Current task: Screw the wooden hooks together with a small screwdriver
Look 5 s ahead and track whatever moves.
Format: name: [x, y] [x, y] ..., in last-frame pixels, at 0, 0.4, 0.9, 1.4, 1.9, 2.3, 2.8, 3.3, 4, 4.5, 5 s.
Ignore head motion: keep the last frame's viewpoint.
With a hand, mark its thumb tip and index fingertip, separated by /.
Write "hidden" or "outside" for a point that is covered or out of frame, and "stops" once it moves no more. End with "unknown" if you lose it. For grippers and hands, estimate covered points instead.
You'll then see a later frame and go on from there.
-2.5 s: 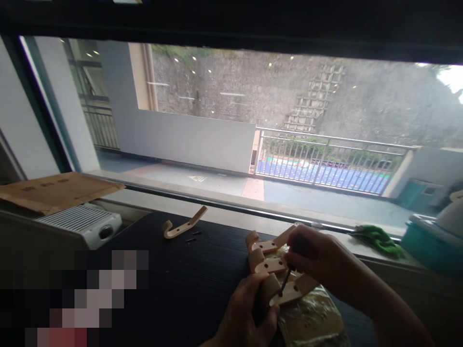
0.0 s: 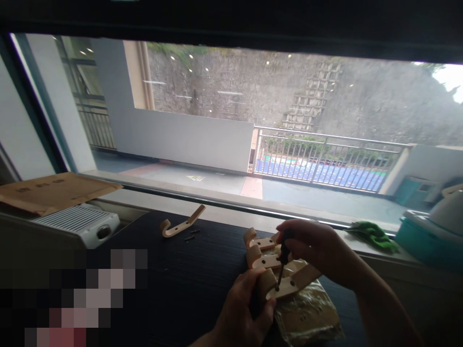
right hand: [286, 243]/[278, 234] [288, 246]/[279, 233] [287, 255]/[282, 245] [287, 249]/[278, 239] [280, 248]/[270, 241] [279, 250]/[278, 240] [284, 254]/[278, 245] [283, 256]/[275, 247] [282, 255]/[273, 243] [280, 256]/[275, 243] [277, 255]/[279, 247]

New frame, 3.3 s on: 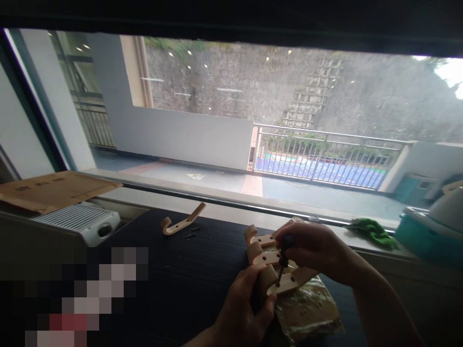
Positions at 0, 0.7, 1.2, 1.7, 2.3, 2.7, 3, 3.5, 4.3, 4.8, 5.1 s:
right hand: [283, 253]/[275, 244] [282, 252]/[273, 240] [280, 252]/[275, 240] [277, 251]/[279, 244] [277, 252]/[281, 244] [285, 249]/[276, 243] [274, 247]/[278, 246] [282, 247]/[275, 244] [276, 248]/[272, 233] [275, 245]/[271, 231] [277, 243]/[270, 228]

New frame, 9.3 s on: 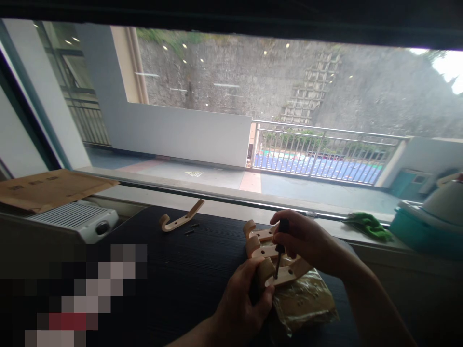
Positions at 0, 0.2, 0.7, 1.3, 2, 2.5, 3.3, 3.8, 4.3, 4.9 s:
right hand: [275, 237]/[273, 227] [274, 237]/[276, 231] [277, 232]/[284, 232] [278, 233]/[283, 231] [277, 233]/[280, 234] [276, 238]/[280, 237] [284, 253]/[284, 252] [285, 251]/[285, 247] [282, 249]/[284, 248] [291, 251]/[282, 250]

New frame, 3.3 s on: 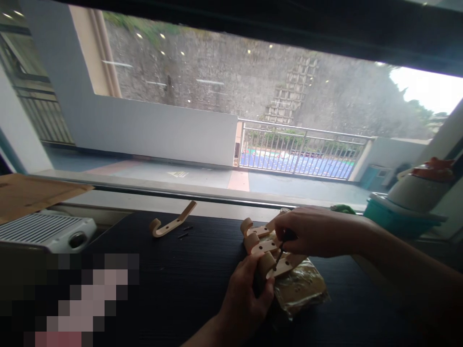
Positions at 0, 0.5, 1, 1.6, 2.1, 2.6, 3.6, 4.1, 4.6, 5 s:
right hand: [283, 246]/[283, 245] [284, 244]/[283, 241] [282, 243]/[282, 242] [290, 244]/[281, 244] [286, 243]/[277, 235] [282, 241]/[277, 236] [278, 238]/[283, 242] [280, 239]/[282, 241] [282, 240]/[280, 241] [280, 237]/[281, 237]

